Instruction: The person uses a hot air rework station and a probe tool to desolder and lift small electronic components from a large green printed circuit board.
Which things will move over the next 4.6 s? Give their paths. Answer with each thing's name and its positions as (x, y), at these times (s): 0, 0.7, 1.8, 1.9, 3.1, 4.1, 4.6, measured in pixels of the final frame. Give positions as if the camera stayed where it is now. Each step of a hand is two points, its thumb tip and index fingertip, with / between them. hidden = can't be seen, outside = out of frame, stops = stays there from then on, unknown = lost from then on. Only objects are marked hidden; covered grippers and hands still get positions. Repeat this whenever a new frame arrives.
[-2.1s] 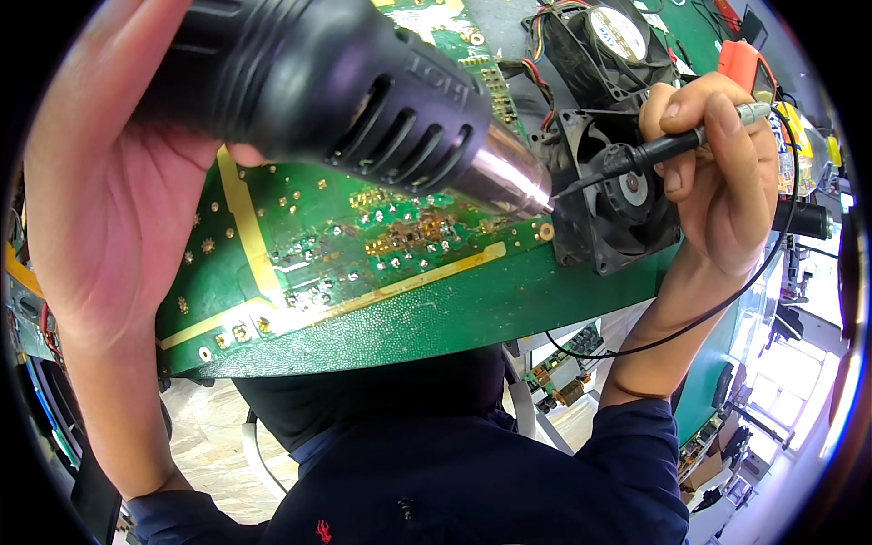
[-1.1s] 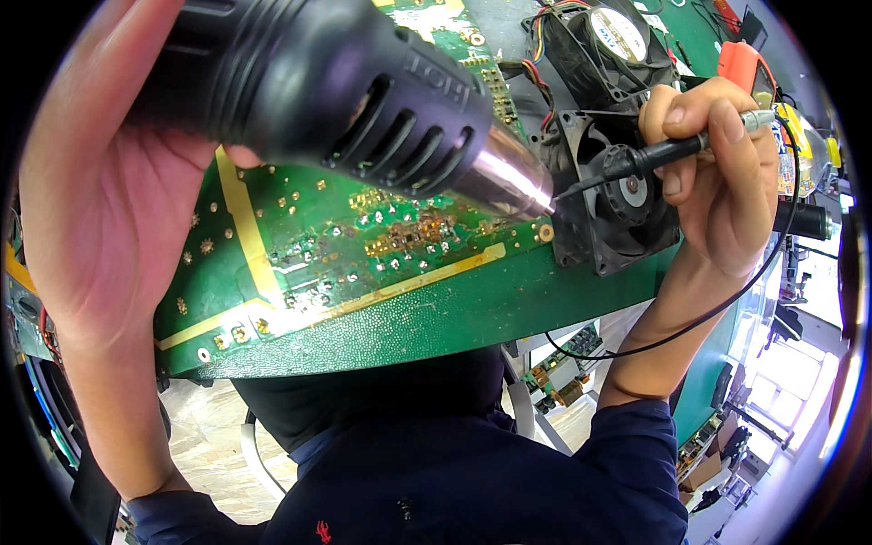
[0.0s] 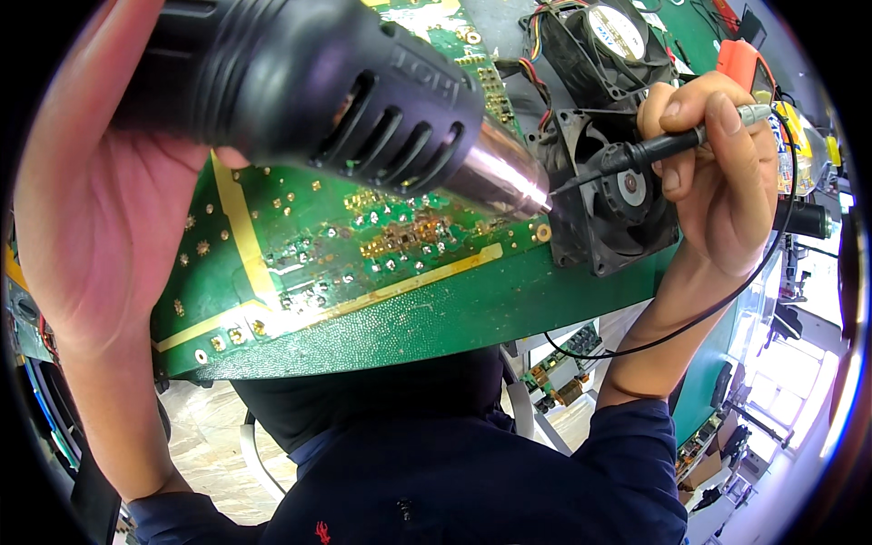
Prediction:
black hot air gun: (294, 78) (296, 76) (295, 72) (291, 71) (277, 60) (273, 66) (266, 64)
right hand: (736, 106)/(679, 118) (729, 100)/(672, 113) (721, 100)/(671, 112) (720, 99)/(670, 111) (730, 103)/(671, 106) stops

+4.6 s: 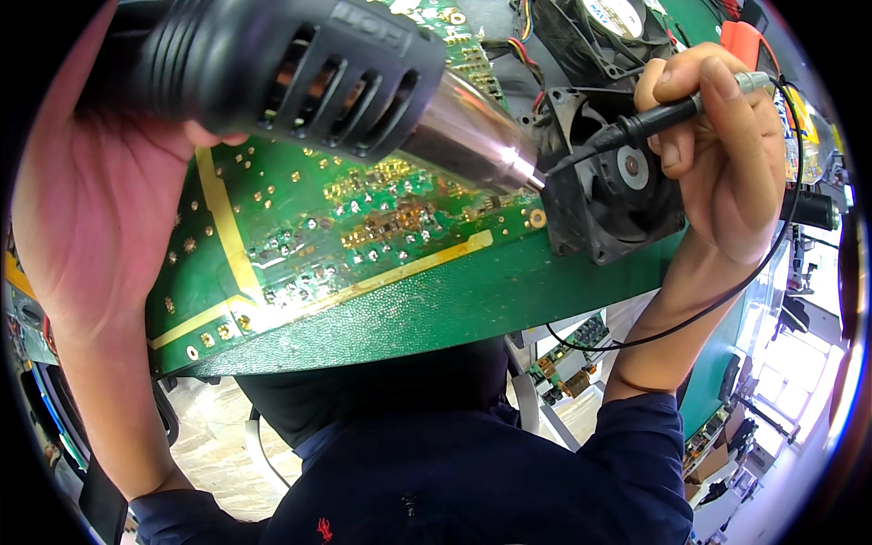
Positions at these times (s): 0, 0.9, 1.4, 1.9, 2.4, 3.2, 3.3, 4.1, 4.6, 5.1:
black hot air gun: (245, 57) (273, 62) (271, 61) (271, 62) (276, 63) (279, 65) (290, 65) (280, 66) stops
right hand: (730, 74)/(665, 78) (729, 76)/(670, 85) (728, 77)/(668, 86) (730, 74)/(672, 88) (733, 76)/(672, 91) (735, 76)/(676, 96) (734, 79)/(676, 98) (731, 74)/(681, 90) (735, 79)/(676, 92) (725, 66)/(667, 86)

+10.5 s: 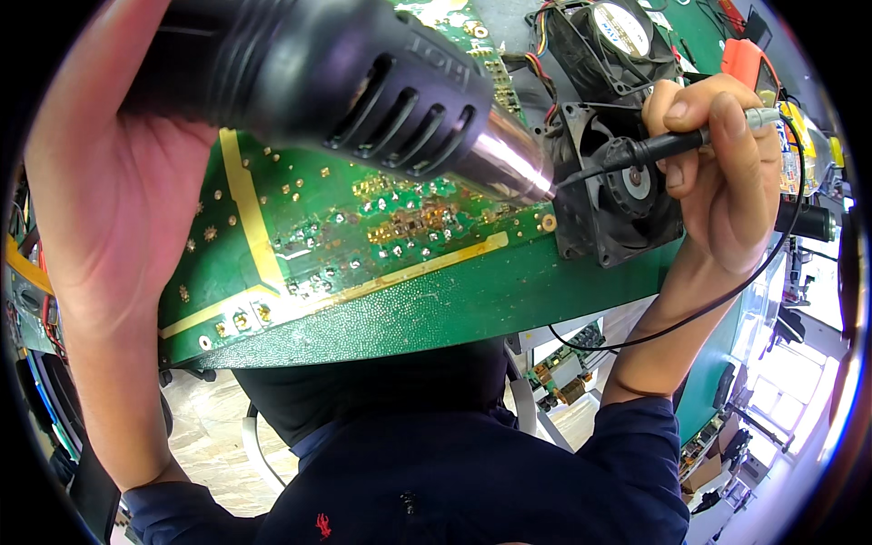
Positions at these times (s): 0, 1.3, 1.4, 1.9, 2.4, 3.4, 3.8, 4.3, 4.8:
black hot air gun: (307, 64) (309, 69) (312, 61) (288, 38) (285, 39) (278, 35) (254, 9) outside outside
black multimeter probe with cable: (670, 146) (672, 156) (677, 144) (661, 301) (641, 307) (644, 300) (657, 272) (701, 240) (702, 194)
right hand: (740, 104)/(686, 123) (745, 112)/(688, 126) (751, 108)/(694, 113) (704, 331)/(692, 278) (682, 332)/(665, 290) (687, 330)/(667, 286) (709, 295)/(679, 255) (753, 275)/(722, 223) (753, 226)/(726, 178)

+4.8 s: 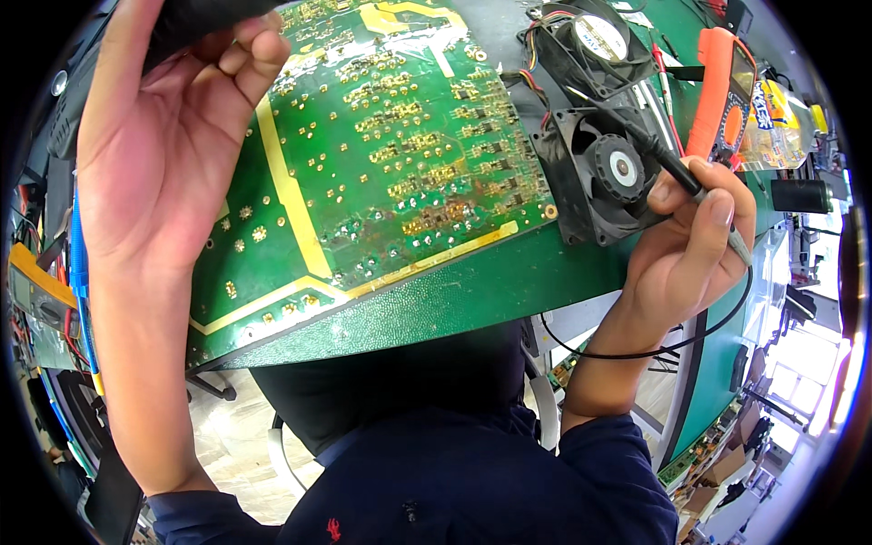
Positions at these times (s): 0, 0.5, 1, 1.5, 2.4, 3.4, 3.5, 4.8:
black hot air gun: (198, 16) (168, 17) (170, 13) (189, 8) (466, 43) (171, 23) (170, 23) (323, 51)
black multimeter probe with cable: (681, 174) (717, 140) (721, 140) (722, 143) (705, 162) (702, 178) (703, 179) (650, 204)
right hand: (729, 196)/(701, 158) (736, 179)/(728, 140) (721, 174)/(729, 143) (725, 178)/(732, 140) (746, 192)/(711, 142) (746, 215)/(724, 165) (747, 215)/(727, 167) (701, 208)/(678, 192)

